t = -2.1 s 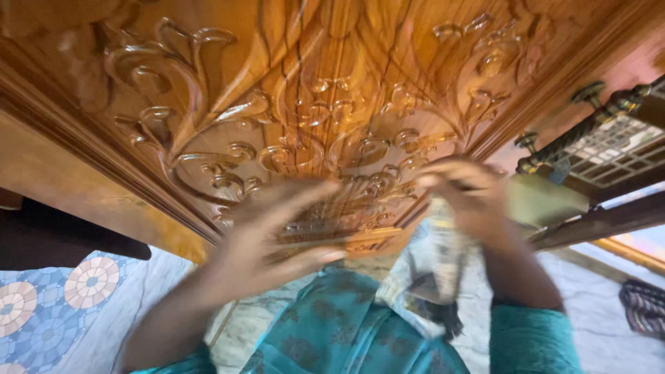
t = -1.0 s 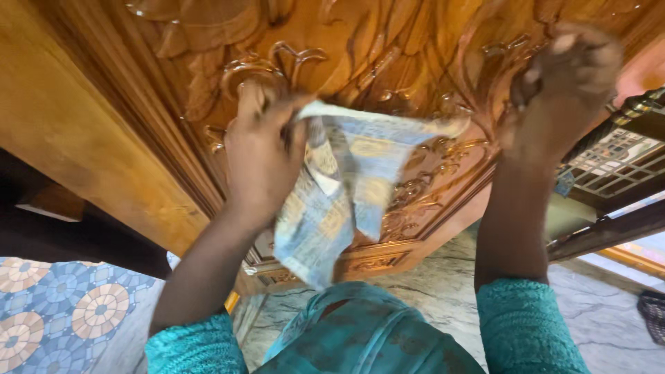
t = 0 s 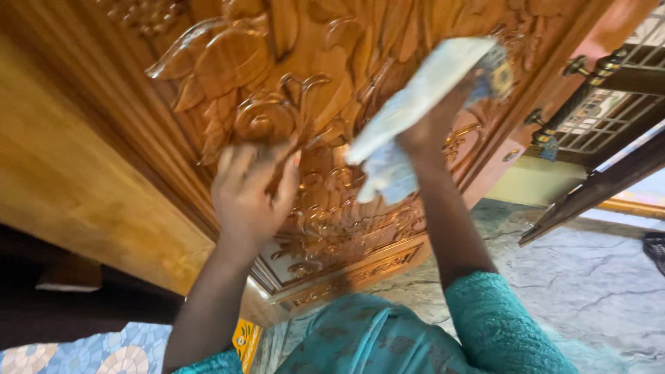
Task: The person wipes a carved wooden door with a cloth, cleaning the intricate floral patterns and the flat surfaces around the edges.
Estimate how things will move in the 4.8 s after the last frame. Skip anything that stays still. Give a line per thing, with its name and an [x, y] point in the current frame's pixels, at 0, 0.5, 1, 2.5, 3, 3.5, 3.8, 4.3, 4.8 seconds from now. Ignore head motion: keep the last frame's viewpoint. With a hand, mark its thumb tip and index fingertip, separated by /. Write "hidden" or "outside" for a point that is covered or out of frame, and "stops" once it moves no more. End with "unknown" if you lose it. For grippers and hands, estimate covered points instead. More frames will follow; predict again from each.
blue and white patterned cloth: [421, 109] [485, 89] [351, 146] [450, 80] [315, 81] [374, 110] [376, 45] [245, 106] [368, 79]
left hand: [294, 157]/[290, 135] [322, 157]/[302, 135] [330, 175]/[294, 147] [336, 190]/[283, 174] [322, 195]/[287, 174] [231, 178]/[181, 163] [227, 181]/[176, 163] [228, 190]/[175, 170] [224, 194]/[173, 174]
right hand: [400, 94]/[431, 61] [464, 57]/[532, 26] [323, 155]/[316, 120] [408, 98]/[466, 38] [258, 113]/[285, 28] [332, 123]/[352, 69] [319, 41]/outside [201, 143]/[188, 91] [325, 76]/[375, 18]

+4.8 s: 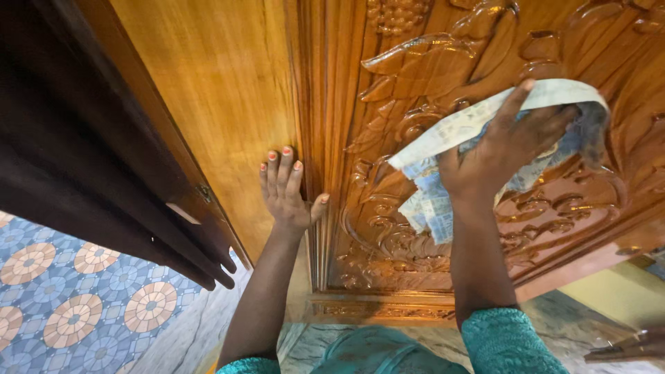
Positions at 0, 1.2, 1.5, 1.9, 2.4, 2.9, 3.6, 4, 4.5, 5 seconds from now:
blue and white patterned cloth: [494, 140] [353, 164] [340, 142] [289, 94] [318, 205] [336, 194] [365, 177] [372, 170] [477, 154] [364, 175]
left hand: [325, 191]/[298, 161] [288, 189]/[260, 156] [274, 202]/[256, 175] [261, 217]/[226, 189] [252, 237]/[223, 195] [252, 237]/[228, 197] [256, 231]/[237, 192] [251, 244]/[220, 192] [285, 237]/[241, 173] [312, 231]/[259, 151]
right hand: [453, 125]/[524, 93] [324, 161]/[311, 128] [320, 121]/[317, 88] [247, 71]/[228, 19] [286, 194]/[291, 166] unknown

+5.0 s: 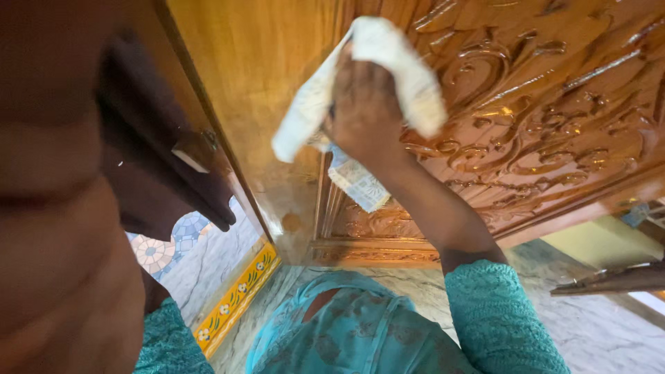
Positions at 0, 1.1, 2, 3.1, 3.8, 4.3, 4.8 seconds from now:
blue and white patterned cloth: [359, 99] [449, 121] [506, 113] [578, 117] [622, 96] [640, 98] [601, 95]
left hand: [299, 163]/[217, 54] [419, 146]/[404, 84] [416, 122]/[393, 74] [530, 154]/[526, 102] [506, 143]/[500, 100] [496, 134]/[499, 100] [492, 127]/[489, 89]
right hand: [324, 118]/[348, 69] [412, 103]/[430, 69] [486, 103]/[509, 78] [548, 109]/[569, 78] [584, 70]/[599, 51] outside [569, 88]/[628, 47]

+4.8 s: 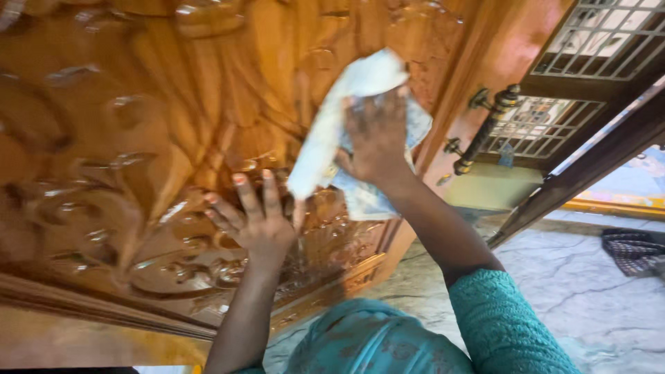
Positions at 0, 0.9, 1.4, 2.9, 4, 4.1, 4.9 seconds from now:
blue and white patterned cloth: [362, 135] [421, 117] [406, 169] [403, 103] [314, 145] [292, 163] [339, 121]
left hand: [300, 192]/[266, 169] [338, 181]/[318, 161] [338, 182]/[317, 164] [336, 204]/[310, 187] [266, 247]/[198, 231] [267, 252]/[193, 238] [266, 256]/[181, 244]
right hand: [337, 138]/[353, 94] [392, 117]/[437, 68] [384, 167]/[401, 136] [329, 128]/[388, 46] [239, 191]/[257, 128] [214, 214]/[226, 150] [276, 149]/[279, 115]

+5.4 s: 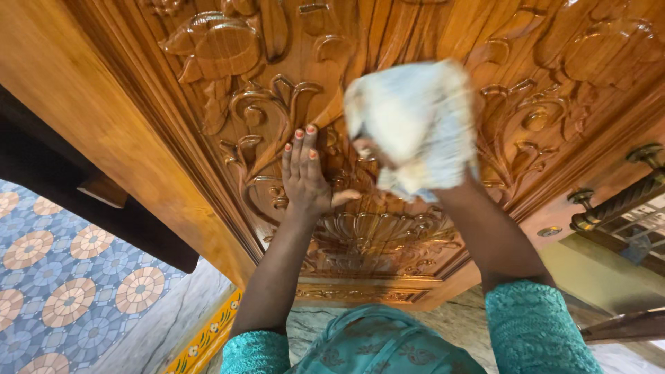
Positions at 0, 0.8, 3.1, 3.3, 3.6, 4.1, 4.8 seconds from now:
blue and white patterned cloth: [412, 127] [357, 138] [485, 142] [461, 151] [419, 156] [408, 150] [423, 129]
right hand: [371, 124]/[416, 67] [312, 134]/[315, 89] [454, 139]/[489, 98] [437, 148]/[472, 109] [392, 142]/[411, 104] [385, 144]/[411, 103] [380, 138]/[405, 100]

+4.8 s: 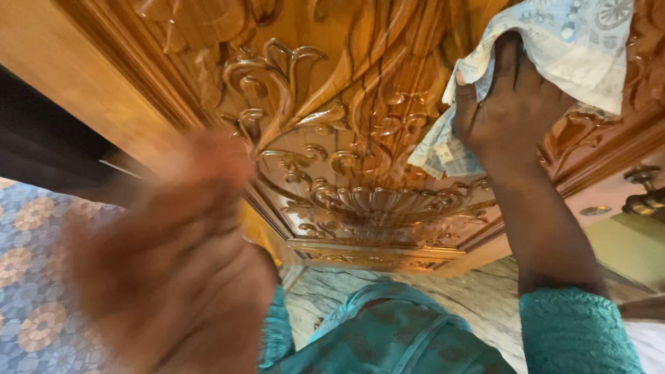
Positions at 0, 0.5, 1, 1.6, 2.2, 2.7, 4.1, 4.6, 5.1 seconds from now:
blue and white patterned cloth: [530, 73] [509, 123] [491, 167] [606, 80] [612, 79] [550, 75] [325, 115] outside [289, 110]
left hand: [323, 213]/[303, 146] [412, 166]/[398, 76] [472, 156]/[458, 61] [500, 156]/[484, 31] [513, 151]/[510, 121] [448, 68]/[450, 44] [369, 103]/[345, 64] outside [341, 91]/[307, 37]
right hand: [471, 81]/[514, 35] [497, 55]/[543, 15] [496, 58]/[539, 21] [534, 84]/[578, 52] [529, 117]/[580, 58] [555, 86]/[583, 54] [469, 69]/[552, 17] [426, 99]/[501, 60] [433, 94]/[507, 56]

